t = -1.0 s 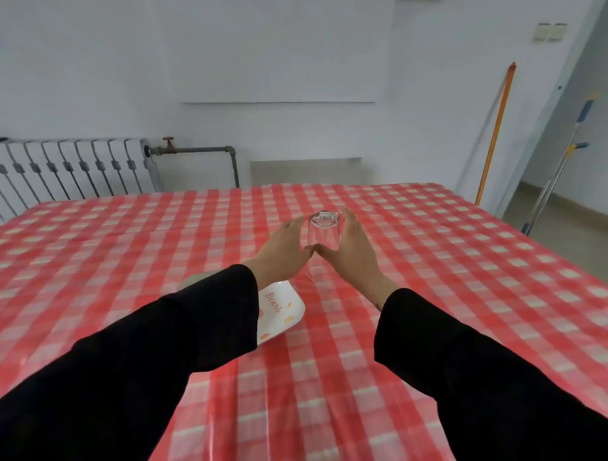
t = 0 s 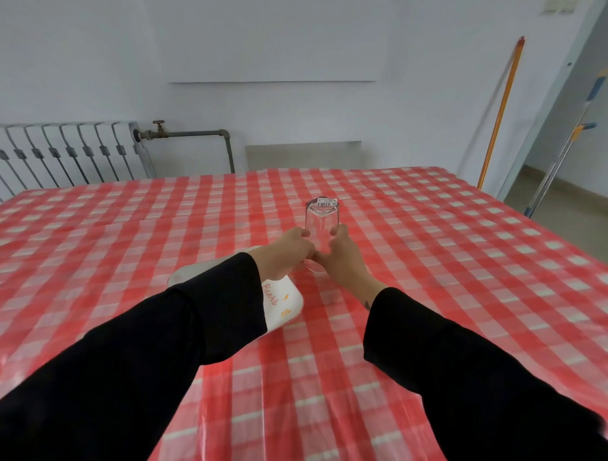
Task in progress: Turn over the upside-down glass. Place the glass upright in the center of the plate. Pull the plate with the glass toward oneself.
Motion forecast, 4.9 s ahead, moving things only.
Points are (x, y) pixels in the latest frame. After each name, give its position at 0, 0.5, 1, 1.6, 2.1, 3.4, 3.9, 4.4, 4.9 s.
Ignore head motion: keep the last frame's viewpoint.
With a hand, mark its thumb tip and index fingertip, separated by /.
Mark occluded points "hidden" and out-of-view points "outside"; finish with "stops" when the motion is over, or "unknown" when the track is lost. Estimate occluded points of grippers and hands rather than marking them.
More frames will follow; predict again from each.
clear drinking glass: (321, 233) (311, 222) (265, 233) (212, 256) (205, 257) (219, 269) (224, 266) stops
white square plate with bear print: (275, 299) (275, 299) (275, 299) (275, 299) (275, 299) (275, 299) (275, 299) (227, 305) (231, 301)
left hand: (307, 258)/(309, 236) (296, 226)/(309, 232) (263, 212)/(277, 235) (222, 235)/(232, 256) (213, 246)/(219, 248) (231, 288)/(220, 238) (198, 283)/(194, 238) (191, 307)/(184, 297) (183, 310)/(190, 290)
right hand: (303, 251)/(329, 232) (300, 248)/(317, 222) (274, 256)/(277, 212) (237, 263)/(234, 221) (236, 237)/(230, 243) (232, 277)/(232, 243) (266, 272)/(265, 243) (284, 285)/(274, 288) (288, 280)/(282, 285)

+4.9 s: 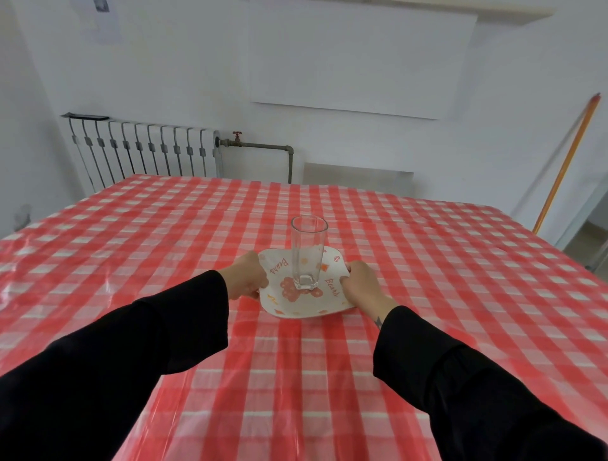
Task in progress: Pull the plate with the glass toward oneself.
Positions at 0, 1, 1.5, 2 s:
left hand: (263, 284)/(267, 270) (270, 268)/(280, 256) (273, 268)/(275, 251) (272, 269)/(274, 249)

